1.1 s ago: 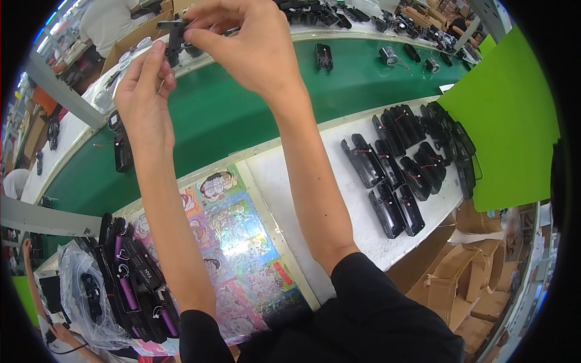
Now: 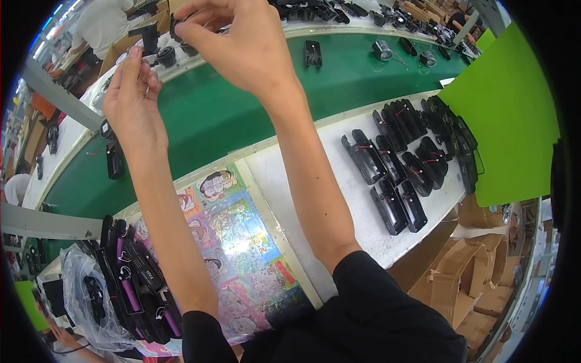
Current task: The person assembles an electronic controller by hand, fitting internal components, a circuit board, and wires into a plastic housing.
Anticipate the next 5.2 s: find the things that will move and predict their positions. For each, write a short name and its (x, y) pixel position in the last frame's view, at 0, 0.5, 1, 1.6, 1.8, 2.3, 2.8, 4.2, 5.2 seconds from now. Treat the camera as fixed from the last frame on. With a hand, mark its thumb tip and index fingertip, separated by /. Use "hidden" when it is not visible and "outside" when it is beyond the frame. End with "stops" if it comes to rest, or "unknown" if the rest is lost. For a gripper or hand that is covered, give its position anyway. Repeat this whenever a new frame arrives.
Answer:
small flat black piece: (147, 36) (159, 31) (172, 30) (175, 36) (183, 44) hidden hidden hidden (134, 5)
round black motor housing with wires: (382, 51) (382, 51) (382, 51) (382, 51) (382, 51) (382, 51) (350, 44) (141, 46) (120, 44)
left hand: (134, 54)/(141, 49) (146, 48)/(154, 44) (167, 48)/(175, 46) (167, 57)/(175, 53) (190, 72)/(194, 71) (243, 93)/(239, 93) (236, 94)/(237, 95) (79, 65)/(128, 20) (83, 62)/(72, 52)
right hand: (192, 23)/(192, 14) (176, 37)/(184, 21) (180, 40)/(189, 23) (172, 46)/(176, 45) (187, 39)/(186, 47) (354, 27)/(351, 23) (363, 50)/(379, 48) (143, 73)/(106, 18) (122, 56)/(128, 25)

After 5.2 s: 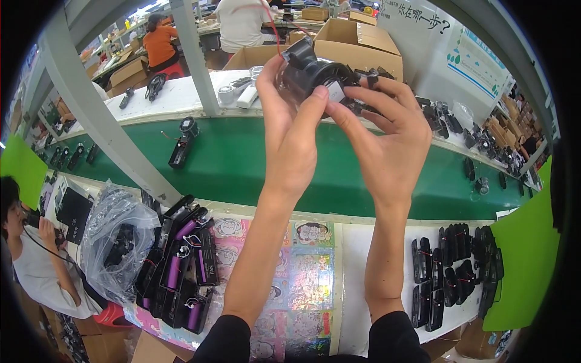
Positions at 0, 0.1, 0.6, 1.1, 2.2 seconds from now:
small flat black piece: (369, 77) (364, 81) (389, 102) (388, 103) (356, 112)
round black motor housing with wires: (311, 78) (309, 77) (348, 111) (346, 118) (339, 140)
left hand: (319, 87)/(289, 56) (315, 89)/(284, 57) (347, 110)/(331, 74) (333, 91)/(348, 91) (325, 88)/(346, 103)
right hand: (340, 107)/(355, 87) (337, 110)/(352, 89) (354, 118)/(374, 99) (382, 114)/(386, 89) (354, 123)/(357, 102)

